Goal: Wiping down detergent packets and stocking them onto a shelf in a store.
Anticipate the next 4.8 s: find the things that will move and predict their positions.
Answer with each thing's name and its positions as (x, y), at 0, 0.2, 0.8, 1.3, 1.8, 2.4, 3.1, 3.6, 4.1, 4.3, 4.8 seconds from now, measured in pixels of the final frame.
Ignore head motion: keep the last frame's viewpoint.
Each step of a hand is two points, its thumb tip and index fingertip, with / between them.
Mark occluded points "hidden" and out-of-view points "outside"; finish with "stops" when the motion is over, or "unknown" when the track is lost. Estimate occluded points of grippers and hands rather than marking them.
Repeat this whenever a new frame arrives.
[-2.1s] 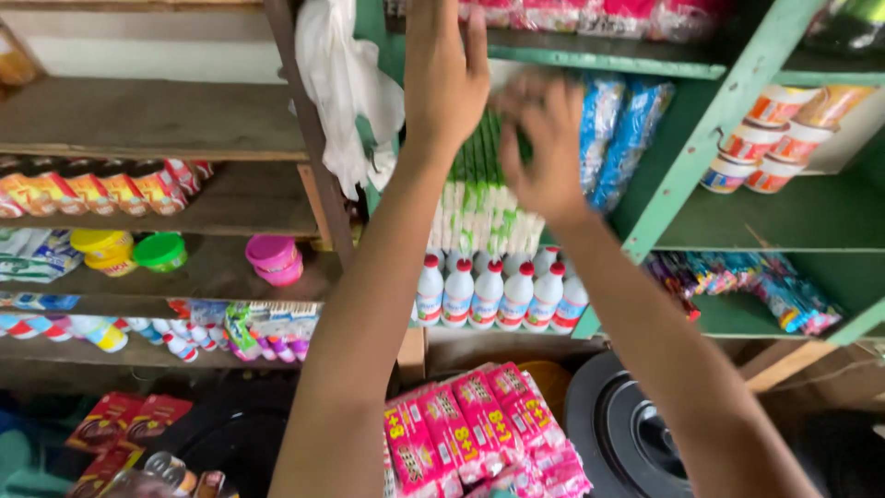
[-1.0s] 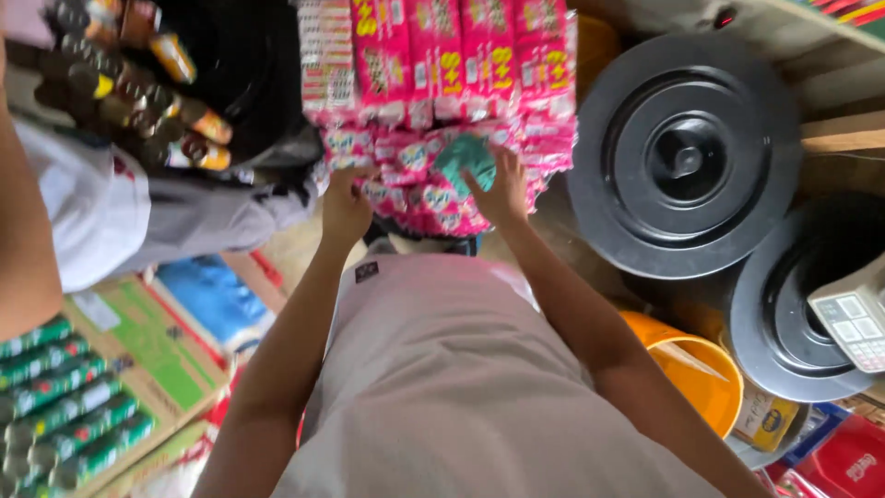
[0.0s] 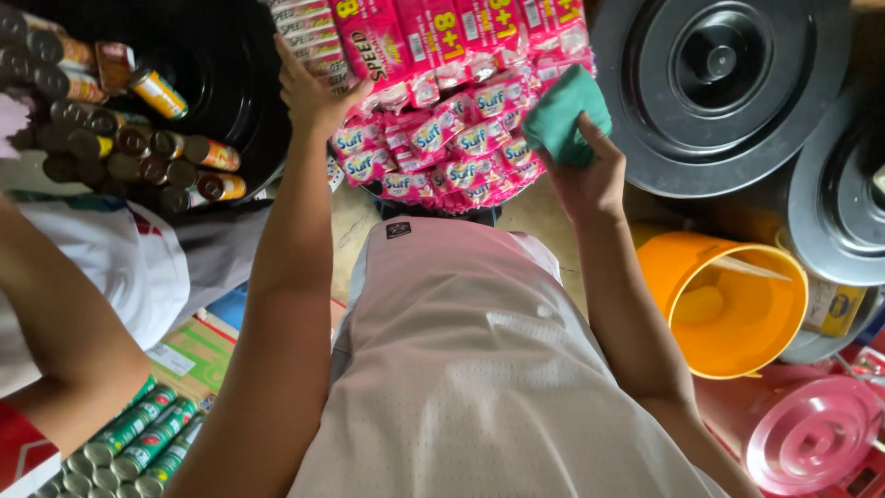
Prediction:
green cleaning cloth: (566, 116) (595, 113) (587, 143) (497, 241) (481, 242) (478, 245) (509, 197) (469, 237) (499, 226) (535, 198) (528, 267)
pink Speed detergent multipack: (310, 39) (313, 36) (340, 154) (527, 227) (530, 233) (536, 216) (554, 233) (527, 201) (510, 206) (515, 208) (600, 221)
left hand: (365, 90)/(271, 38) (355, 93)/(267, 31) (327, 200)/(295, 126) (425, 142)/(475, 131) (444, 140)/(498, 144) (447, 127)/(496, 122) (449, 129)/(505, 133) (427, 113)/(500, 120) (436, 118)/(481, 114) (450, 132)/(478, 126) (476, 127)/(531, 127)
right hand: (583, 118)/(571, 95) (599, 127)/(590, 94) (605, 100)/(536, 98) (462, 218)/(474, 178) (456, 228)/(447, 203) (455, 229)/(451, 214) (494, 163)/(497, 139) (451, 223)/(444, 197) (484, 190)/(490, 172) (512, 159)/(519, 137) (513, 244)/(507, 218)

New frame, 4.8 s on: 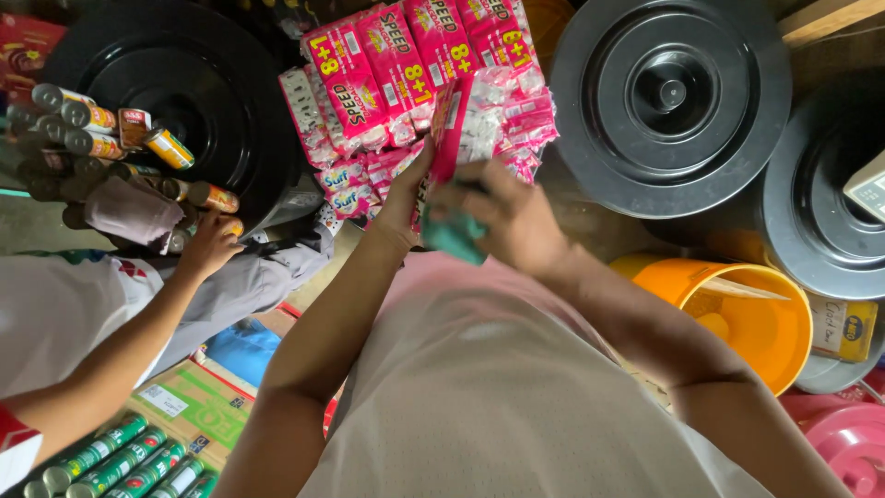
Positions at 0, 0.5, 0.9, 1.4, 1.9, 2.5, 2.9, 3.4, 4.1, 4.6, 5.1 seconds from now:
green cleaning cloth: (454, 228) (535, 243) (598, 190) (551, 168) (492, 148) (413, 109) (386, 160) (421, 132) (452, 83) (450, 72) (460, 97)
pink Speed detergent multipack: (463, 149) (526, 177) (566, 213) (544, 220) (477, 197) (388, 153) (377, 145) (381, 142) (428, 161) (413, 157) (410, 134)
left hand: (419, 136)/(470, 137) (460, 163)/(526, 164) (541, 171)/(575, 159) (497, 177)/(556, 176) (430, 167)/(477, 164) (342, 128)/(396, 128) (324, 119)/(381, 120) (344, 113)/(394, 109) (394, 112)/(444, 119) (387, 126)/(447, 117) (422, 91)/(464, 77)
right hand: (454, 225)/(441, 198) (527, 231)/(531, 215) (596, 157)/(601, 150) (540, 140)/(545, 127) (482, 124)/(485, 110) (407, 82)/(407, 69) (372, 143)/(370, 119) (406, 116)/(406, 90) (446, 50)/(452, 30) (453, 30)/(456, 13) (465, 71)/(463, 53)

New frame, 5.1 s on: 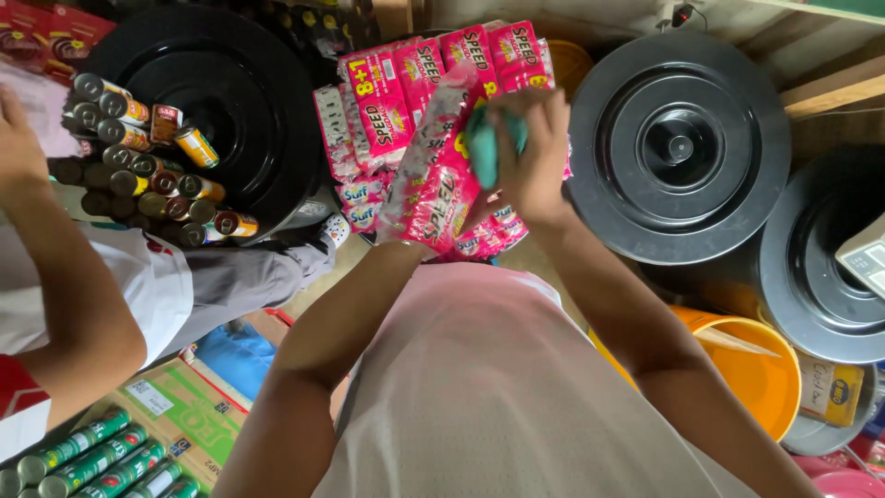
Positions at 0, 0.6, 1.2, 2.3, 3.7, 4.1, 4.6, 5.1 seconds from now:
green cleaning cloth: (491, 142) (465, 202) (478, 180) (530, 151) (500, 187) stops
pink Speed detergent multipack: (438, 166) (436, 149) (465, 159) (475, 186) (422, 154) (460, 141) (561, 118) (499, 138)
left hand: (455, 130)/(494, 120) (434, 123)/(459, 127) (437, 136)/(481, 133) (484, 216)/(467, 158) (411, 144)/(413, 122) (432, 113)/(497, 122) (542, 42)/(609, 54) (473, 97)/(515, 104)
right hand: (498, 120)/(498, 105) (453, 195)/(451, 176) (471, 180)/(469, 158) (516, 126)/(527, 113) (470, 158)/(469, 125) (573, 159)/(561, 128) (659, 158)/(651, 127) (568, 142)/(565, 105)

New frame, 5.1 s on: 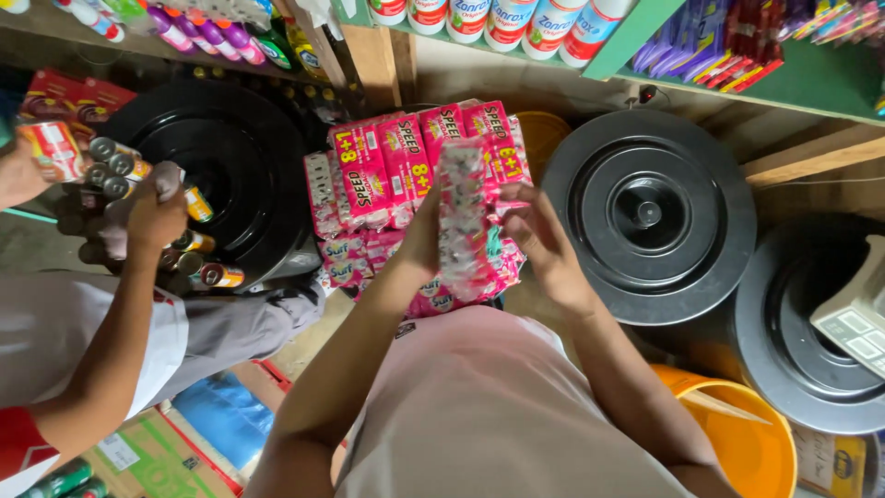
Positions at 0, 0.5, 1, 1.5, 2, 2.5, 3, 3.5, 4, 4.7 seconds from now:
pink Speed detergent multipack: (463, 214) (419, 217) (413, 225) (454, 210) (553, 173) outside hidden hidden hidden hidden
left hand: (439, 180)/(478, 185) (394, 188)/(432, 186) (382, 181)/(441, 182) (402, 174)/(459, 173) (520, 123)/(522, 52) (746, 36)/outside unknown
right hand: (512, 225)/(510, 193) (476, 253)/(471, 218) (458, 275)/(458, 231) (480, 284)/(480, 221) (518, 261)/(557, 139) outside unknown

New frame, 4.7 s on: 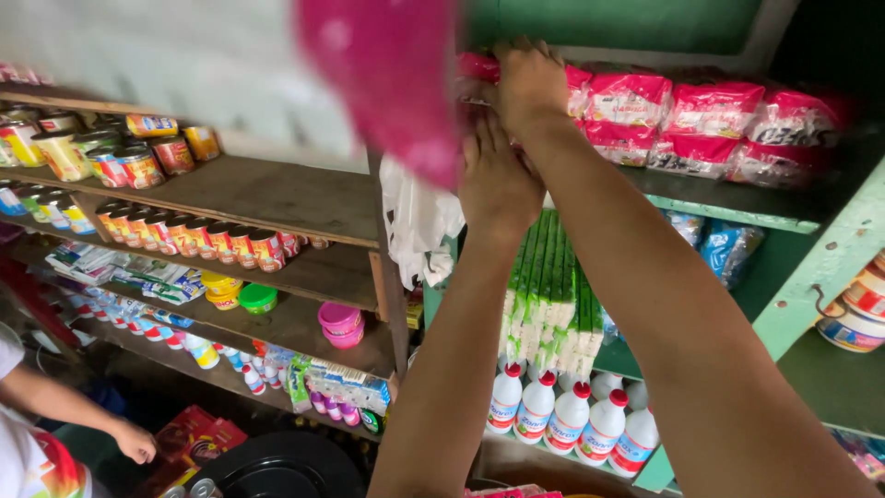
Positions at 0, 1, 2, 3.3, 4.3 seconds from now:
left hand: (529, 161)/(514, 127) outside outside outside outside
right hand: (488, 70)/(500, 38) outside outside outside outside

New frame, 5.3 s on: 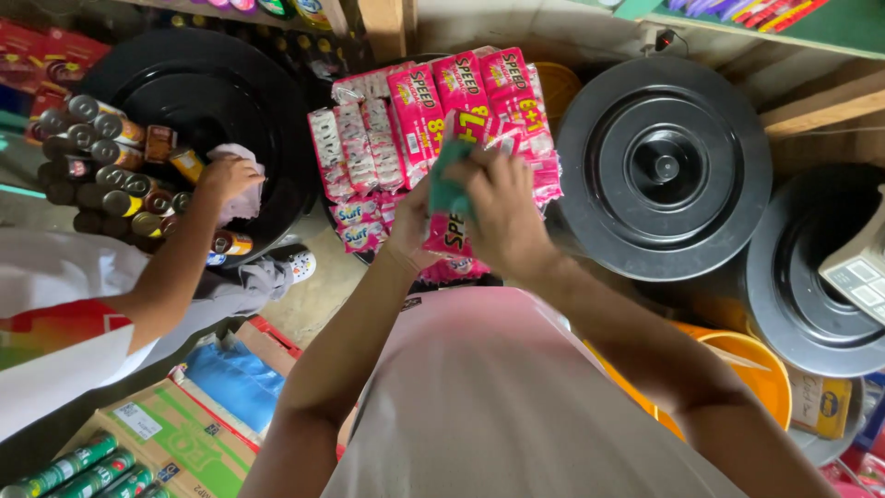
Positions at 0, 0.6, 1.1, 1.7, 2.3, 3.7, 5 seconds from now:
green cleaning cloth: (451, 177) (444, 204) (482, 183) (435, 220) (441, 209) (501, 153) (507, 128)
pink Speed detergent multipack: (462, 184) (454, 187) (472, 220) (448, 168) (453, 164) (484, 164) (464, 187)
left hand: (428, 171)/(463, 164) (419, 171)/(457, 167) (437, 207)/(470, 205) (406, 160)/(446, 157) (414, 156)/(462, 154) (447, 155)/(481, 147) (439, 168)/(469, 167)
right hand: (466, 212)/(447, 168) (466, 232)/(430, 213) (494, 210)/(473, 178) (459, 242)/(421, 226) (460, 234)/(432, 219) (516, 185)/(489, 168) (489, 136)/(504, 126)

